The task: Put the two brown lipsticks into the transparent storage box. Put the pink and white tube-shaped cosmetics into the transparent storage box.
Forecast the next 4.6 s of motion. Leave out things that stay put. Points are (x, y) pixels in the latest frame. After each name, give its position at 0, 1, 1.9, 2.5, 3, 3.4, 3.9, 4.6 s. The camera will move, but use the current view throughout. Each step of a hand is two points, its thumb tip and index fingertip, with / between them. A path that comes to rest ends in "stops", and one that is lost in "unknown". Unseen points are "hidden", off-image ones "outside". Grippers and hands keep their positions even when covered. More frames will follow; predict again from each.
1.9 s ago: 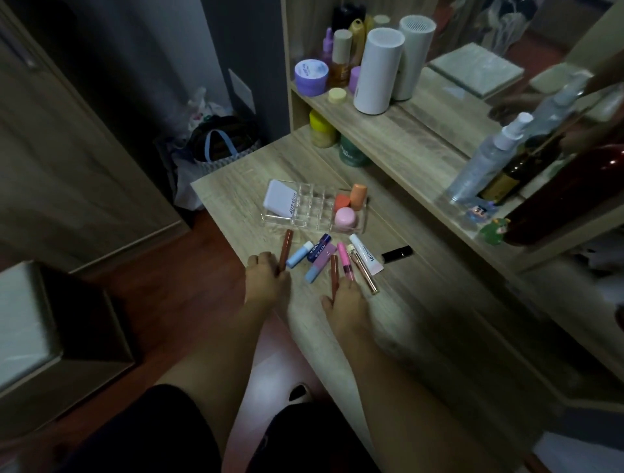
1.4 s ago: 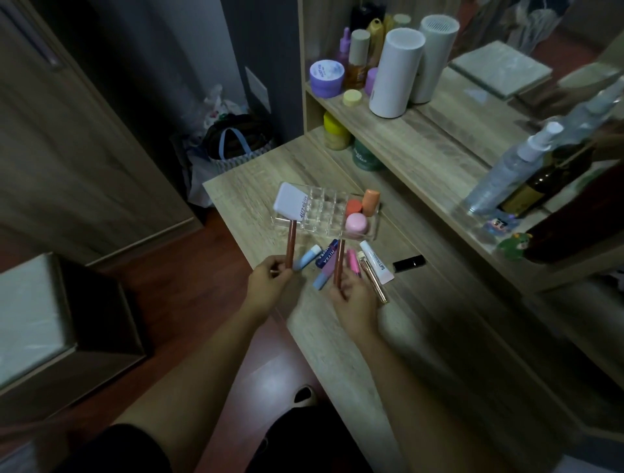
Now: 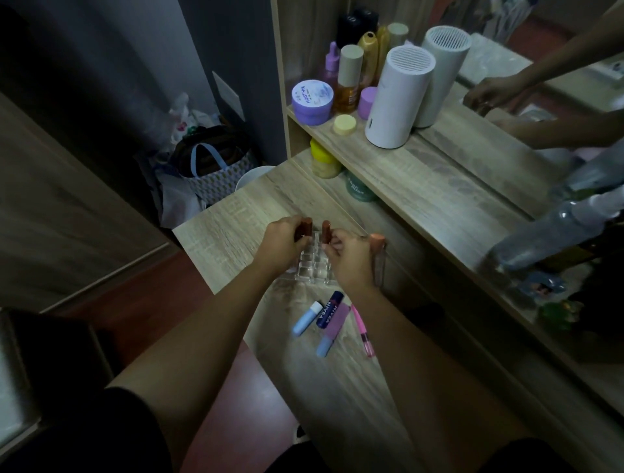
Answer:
purple and blue gradient tube: (332, 330) (332, 330) (334, 339) (325, 295) (298, 255) (300, 255) (303, 248) (305, 246)
shiny gold cosmetic tube: (387, 343) (387, 343) (382, 336) (380, 302) (360, 242) (349, 236) (340, 232) (339, 236)
left hand: (309, 239)/(305, 227) (307, 273)/(299, 261) (332, 364)/(321, 350) (314, 305)/(312, 287) (288, 258)/(287, 242) (297, 260)/(298, 245) (304, 253)/(302, 243) (305, 252)/(301, 237)
right hand: (325, 247)/(324, 238) (348, 277)/(346, 261) (392, 350)/(394, 329) (369, 311)/(370, 293) (351, 253)/(355, 243) (347, 249)/(348, 240) (340, 243)/(342, 241) (350, 254)/(352, 241)

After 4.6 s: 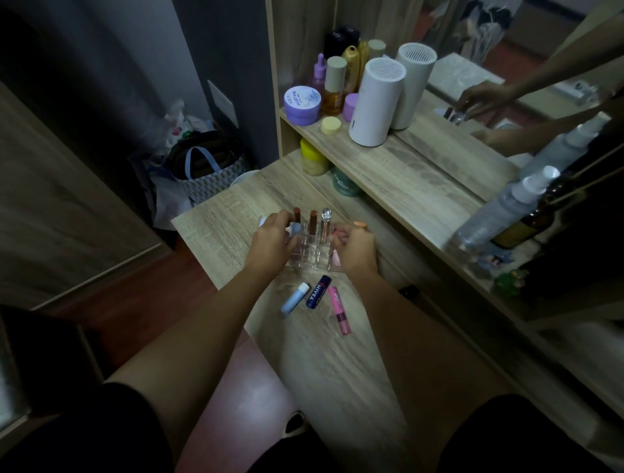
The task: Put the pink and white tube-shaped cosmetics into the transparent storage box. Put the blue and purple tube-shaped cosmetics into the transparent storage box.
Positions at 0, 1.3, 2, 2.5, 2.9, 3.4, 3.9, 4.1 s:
pink lip gloss: (339, 310) (327, 301) (307, 246) (306, 238) (310, 242) (311, 236) stops
white squeeze tube: hidden (362, 290) (334, 242) (329, 241) (325, 241) stops
left hand: (295, 236)/(291, 223) (324, 322)/(331, 303) (306, 250)/(303, 245) (309, 242)/(303, 232) (313, 233)/(306, 229) (304, 236)/(303, 229) (291, 310)/(288, 295) (284, 303)/(280, 290)
right hand: (336, 239)/(338, 229) (372, 296)/(369, 282) (348, 243)/(338, 230) (335, 244)/(330, 232) (333, 241)/(329, 230) (330, 246)/(335, 229) (326, 304)/(314, 289) (325, 297)/(316, 285)

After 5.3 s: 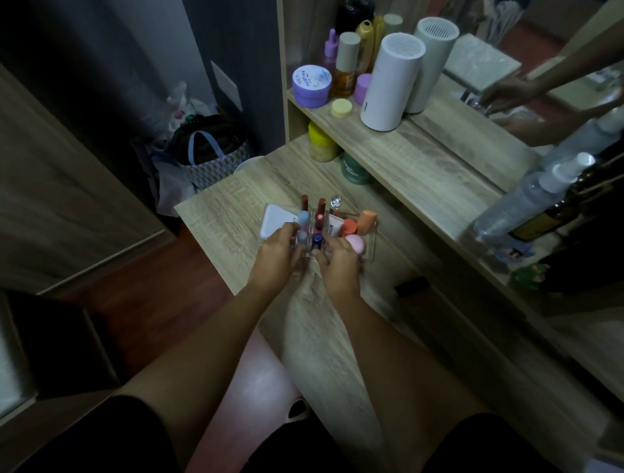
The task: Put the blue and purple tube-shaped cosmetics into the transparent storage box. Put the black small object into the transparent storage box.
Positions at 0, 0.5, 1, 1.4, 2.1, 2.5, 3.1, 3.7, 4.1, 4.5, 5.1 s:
black lipstick: (411, 287) (411, 287) (405, 285) (396, 284) (328, 247) stops
left hand: (302, 243)/(297, 231) (351, 291)/(351, 278) (363, 320)/(359, 288) (359, 318)/(353, 286) (312, 303)/(304, 274) (312, 302)/(305, 273) (313, 301)/(305, 273) (311, 302)/(304, 273) (312, 302)/(304, 273) (311, 302)/(304, 273) (304, 291)/(296, 270)
right hand: (319, 252)/(322, 237) (382, 279)/(386, 274) (412, 302)/(408, 278) (394, 289)/(396, 278) (327, 251)/(330, 236) (339, 246)/(342, 221) (339, 252)/(334, 233) (336, 251)/(326, 237) (342, 249)/(333, 237) (339, 249)/(331, 236) (339, 247)/(335, 240)

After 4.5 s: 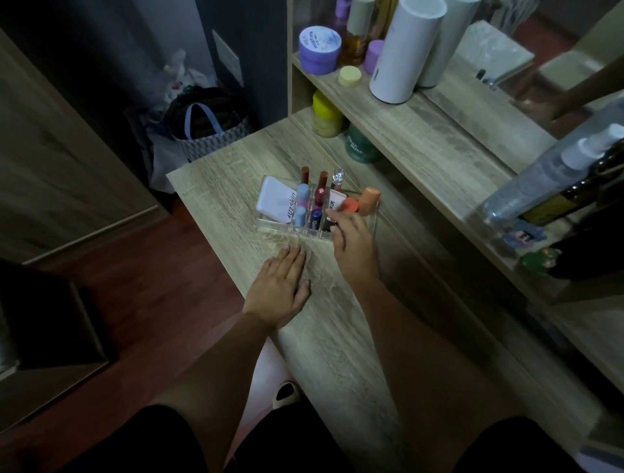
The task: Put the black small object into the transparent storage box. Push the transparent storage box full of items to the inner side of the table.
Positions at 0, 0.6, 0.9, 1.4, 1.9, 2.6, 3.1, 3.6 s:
brown lipstick: (305, 176) (305, 176) (305, 176) (305, 176) (304, 177) (320, 192) (396, 248) (478, 320)
brown lipstick: (323, 179) (323, 179) (323, 179) (323, 179) (322, 180) (338, 198) (414, 261) (494, 339)
purple and blue gradient tube: (302, 194) (302, 194) (302, 194) (302, 194) (303, 195) (315, 211) (384, 265) (457, 330)
shiny gold cosmetic tube: (337, 179) (337, 179) (337, 179) (337, 179) (337, 180) (353, 201) (433, 271) (514, 355)
pink lip gloss: (320, 197) (320, 197) (320, 197) (320, 197) (320, 197) (333, 216) (403, 279) (477, 352)
white squeeze tube: (335, 200) (335, 200) (335, 200) (335, 200) (336, 201) (349, 223) (418, 290) (492, 368)
light blue lip balm: (300, 216) (300, 216) (300, 216) (300, 216) (300, 217) (310, 233) (371, 286) (438, 347)
navy Nivea lip balm: (316, 218) (316, 218) (316, 218) (316, 218) (316, 219) (326, 238) (387, 297) (451, 363)
black lipstick: (330, 223) (331, 222) (330, 221) (331, 220) (331, 222) (342, 244) (405, 310) (468, 383)
transparent storage box: (317, 215) (317, 215) (317, 215) (317, 215) (316, 214) (328, 233) (392, 293) (457, 360)
left hand: (306, 281)/(300, 251) (299, 267)/(292, 247) (268, 244)/(263, 236) (270, 227)/(269, 207) (272, 223)/(271, 198) (280, 236)/(282, 211) (343, 283)/(349, 255) (413, 334)/(418, 303)
right hand: (338, 226)/(331, 213) (338, 225)/(334, 218) (333, 228)/(333, 220) (335, 229)/(335, 218) (336, 244)/(373, 214) (348, 264)/(392, 230) (402, 334)/(467, 313) (469, 411)/(498, 409)

